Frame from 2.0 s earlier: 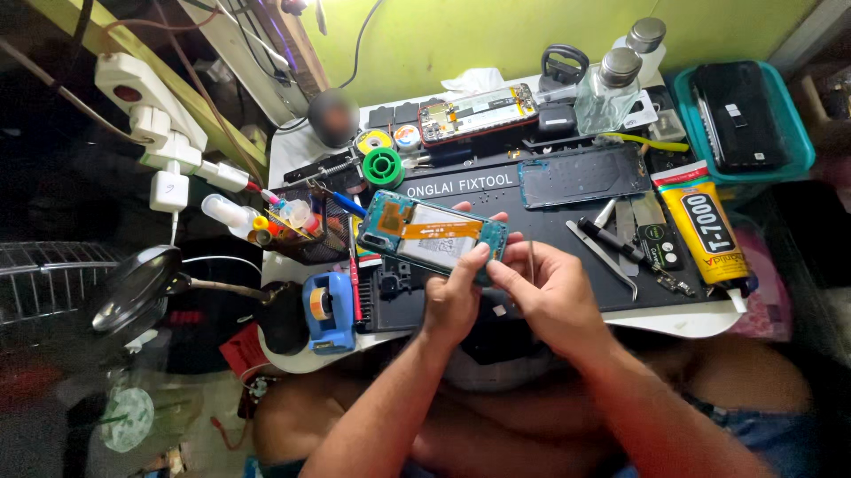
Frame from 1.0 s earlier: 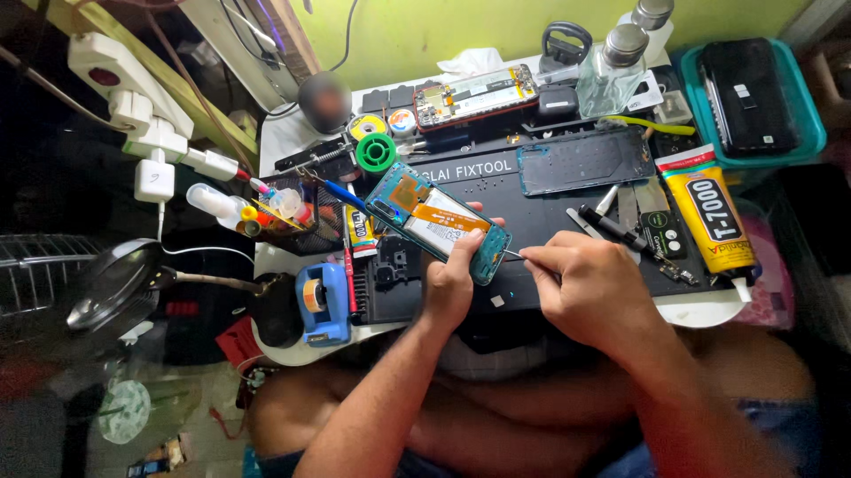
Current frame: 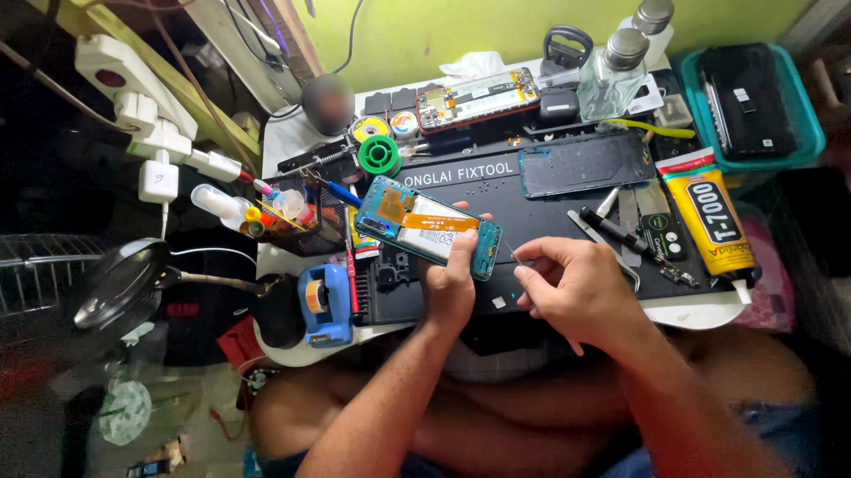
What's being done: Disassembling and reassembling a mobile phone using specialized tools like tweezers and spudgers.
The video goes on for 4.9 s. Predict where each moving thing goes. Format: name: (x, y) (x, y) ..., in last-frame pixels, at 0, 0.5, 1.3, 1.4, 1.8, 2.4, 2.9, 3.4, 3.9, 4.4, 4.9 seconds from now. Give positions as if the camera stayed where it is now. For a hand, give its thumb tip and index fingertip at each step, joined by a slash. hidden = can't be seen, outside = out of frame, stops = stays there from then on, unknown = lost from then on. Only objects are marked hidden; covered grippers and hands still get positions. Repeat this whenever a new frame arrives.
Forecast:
thin straight metal tweezers: (524, 267) (516, 279) (517, 268) (516, 268) (508, 266) (516, 261) (515, 259) (519, 259) (516, 259) (514, 259) (510, 256)
right hand: (521, 275)/(510, 264) (507, 282)/(501, 261) (519, 274)/(511, 260) (516, 272)/(510, 259) (500, 266)/(497, 253) (516, 266)/(510, 252) (514, 260)/(507, 254) (522, 261)/(515, 251) (517, 263)/(510, 253) (509, 259)/(500, 255) (510, 253)/(511, 241)

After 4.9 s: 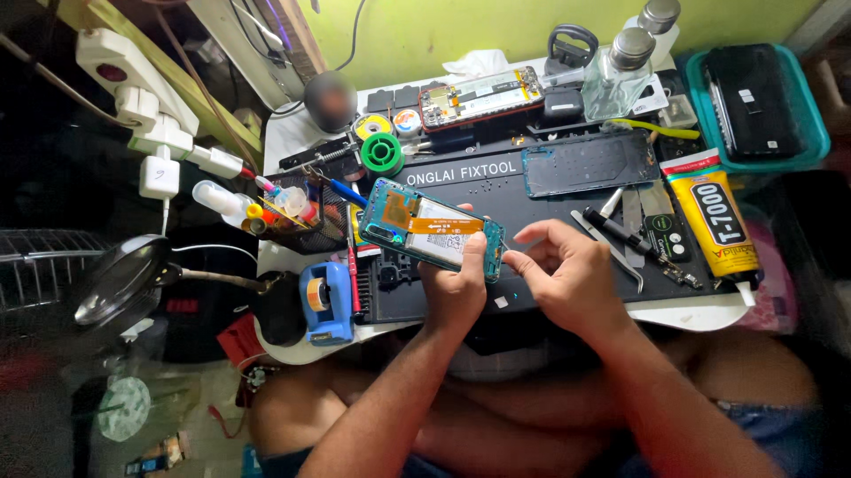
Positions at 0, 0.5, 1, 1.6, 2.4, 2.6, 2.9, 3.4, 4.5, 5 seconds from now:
thin straight metal tweezers: (513, 255) (523, 256) (519, 250) (529, 258) (524, 251) (529, 258) (529, 252) (531, 257) (522, 260) (514, 258)
right hand: (513, 252)/(515, 241) (526, 266)/(523, 253) (527, 247)/(520, 251) (525, 266)/(527, 249) (537, 252)/(525, 258) (526, 270)/(526, 255) (531, 259)/(525, 247) (530, 270)/(531, 250) (530, 269)/(517, 258) (517, 263)/(508, 261)

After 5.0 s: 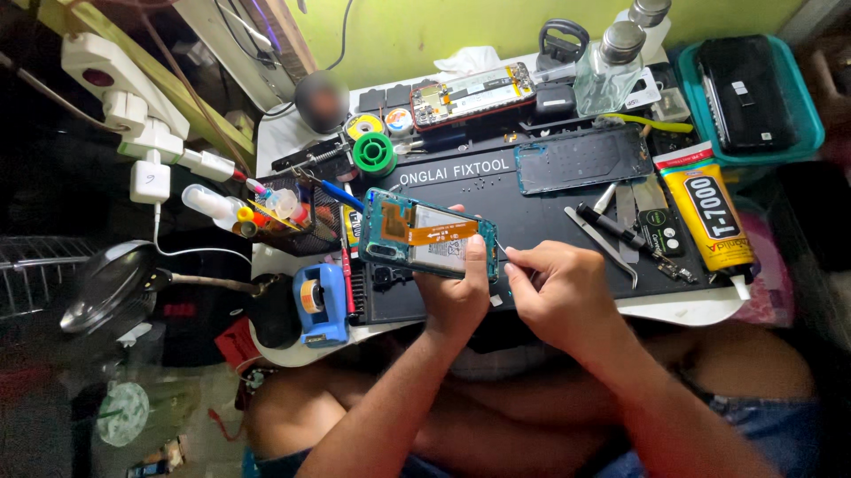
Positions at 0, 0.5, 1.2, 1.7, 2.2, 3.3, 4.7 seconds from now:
left hand: (479, 239)/(458, 218) (475, 240)/(442, 225) (470, 240)/(440, 224) (471, 240)/(440, 224) (473, 241)/(446, 225) (468, 232)/(449, 212) (482, 215)/(463, 211)
right hand: (510, 261)/(500, 260) (501, 259)/(491, 257) (498, 252)/(491, 247) (506, 249)/(501, 249) (506, 247)/(504, 244) (519, 242)/(515, 249) (519, 251)/(516, 251)

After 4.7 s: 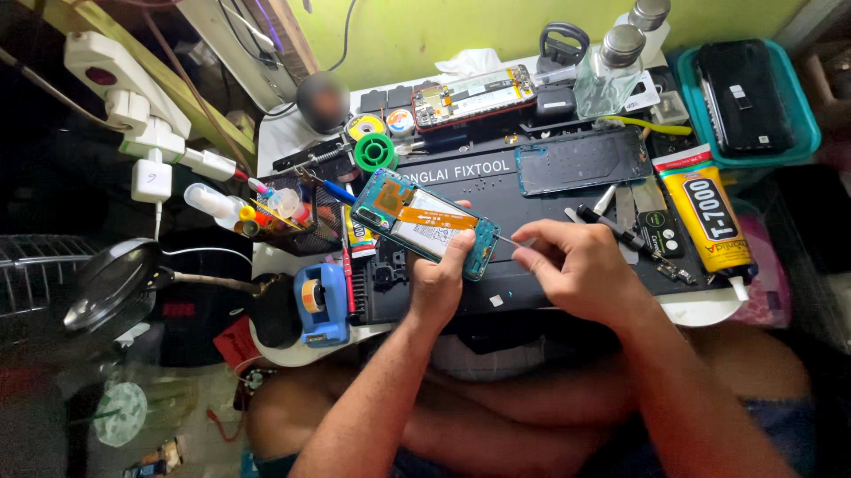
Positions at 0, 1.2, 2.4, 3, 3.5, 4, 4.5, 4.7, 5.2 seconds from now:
opened teal phone with orange flex cable: (425, 223) (432, 223) (437, 223) (441, 223) (446, 223) (444, 220) (448, 223) stops
thin straight metal tweezers: (516, 244) (521, 244) (527, 247) (529, 249) (530, 255) (527, 253) (530, 259) stops
left hand: (484, 215)/(464, 211) (497, 227)/(473, 217) (477, 240)/(457, 212) (479, 244)/(468, 217) (486, 250)/(476, 210) (481, 248)/(478, 236) (483, 250)/(478, 237) (481, 256)/(476, 239) (486, 257)/(476, 234)
right hand: (520, 251)/(518, 251) (528, 244)/(526, 248) (528, 254)/(531, 248) (536, 248)/(534, 253) (535, 253)/(533, 260) (530, 254)/(531, 260) (531, 261)/(532, 265) stops

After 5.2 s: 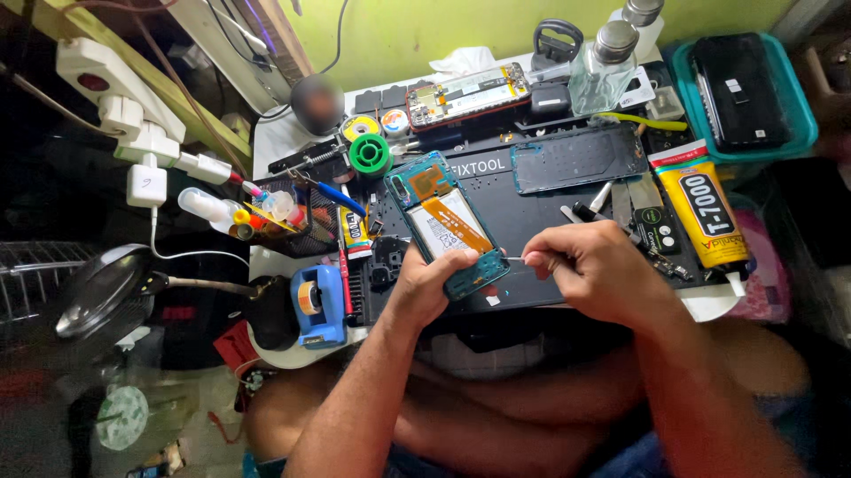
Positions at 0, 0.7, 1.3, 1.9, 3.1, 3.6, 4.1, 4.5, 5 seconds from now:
opened teal phone with orange flex cable: (445, 223) (448, 224) (452, 227) (453, 227) (447, 227) (496, 257) (502, 259) (498, 265) (498, 265)
thin straight metal tweezers: (523, 259) (531, 262) (525, 263) (522, 260) (562, 214) (559, 228) (555, 243) (552, 256) (529, 274)
left hand: (481, 256)/(471, 233) (476, 256)/(468, 233) (477, 261)/(469, 235) (477, 262)/(469, 237) (489, 246)/(468, 241) (519, 261)/(524, 266) (503, 300)/(511, 299) (507, 289)/(498, 245) (516, 283)/(509, 281)
right hand: (530, 251)/(530, 266) (524, 267)/(527, 264) (528, 263)/(534, 270) (528, 258)/(528, 269) (564, 223)/(559, 221) (532, 301)/(542, 231) (544, 298)/(528, 227) (543, 245)/(523, 248) (549, 284)/(544, 289)

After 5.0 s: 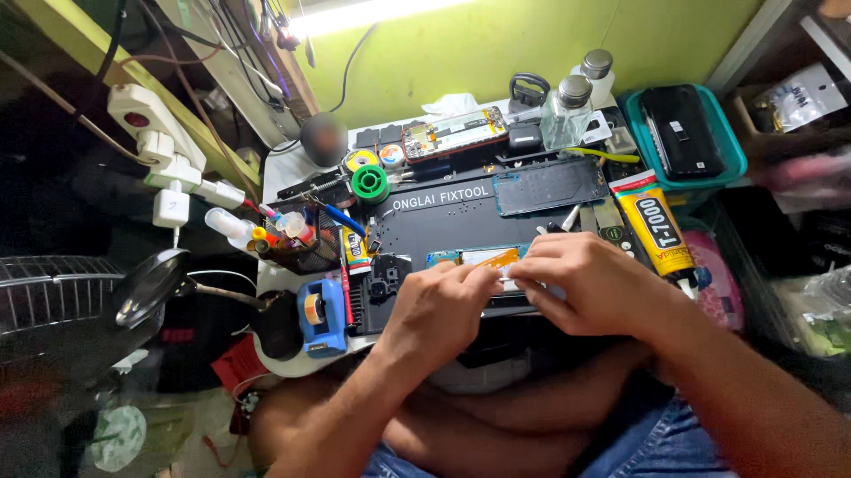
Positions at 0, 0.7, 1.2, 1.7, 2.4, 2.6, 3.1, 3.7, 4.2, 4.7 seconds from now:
opened teal phone with orange flex cable: (489, 264) (489, 264) (489, 264) (489, 264) (489, 264) (489, 264) (478, 266) (480, 281) (477, 307) (478, 321)
thin straight metal tweezers: (508, 276) (490, 248) (414, 230) (427, 208) (469, 227) (483, 247) (486, 260) (501, 251) (515, 243) (525, 255)
left hand: (498, 285)/(492, 285) (479, 241)/(479, 250) (402, 237)/(403, 247) (438, 209)/(448, 204) (458, 233)/(446, 212) (392, 226)/(385, 200) (406, 233)/(409, 214) (465, 253)/(467, 225) (471, 271)/(498, 248) (475, 284)/(494, 252)
right hand: (524, 283)/(521, 288) (505, 242)/(512, 259) (652, 164)/(636, 180) (615, 233)/(617, 228) (479, 248)/(466, 236) (493, 302)/(486, 242) (487, 309)/(494, 250) (486, 305)/(490, 246) (519, 257)/(507, 255) (496, 266)/(500, 284)

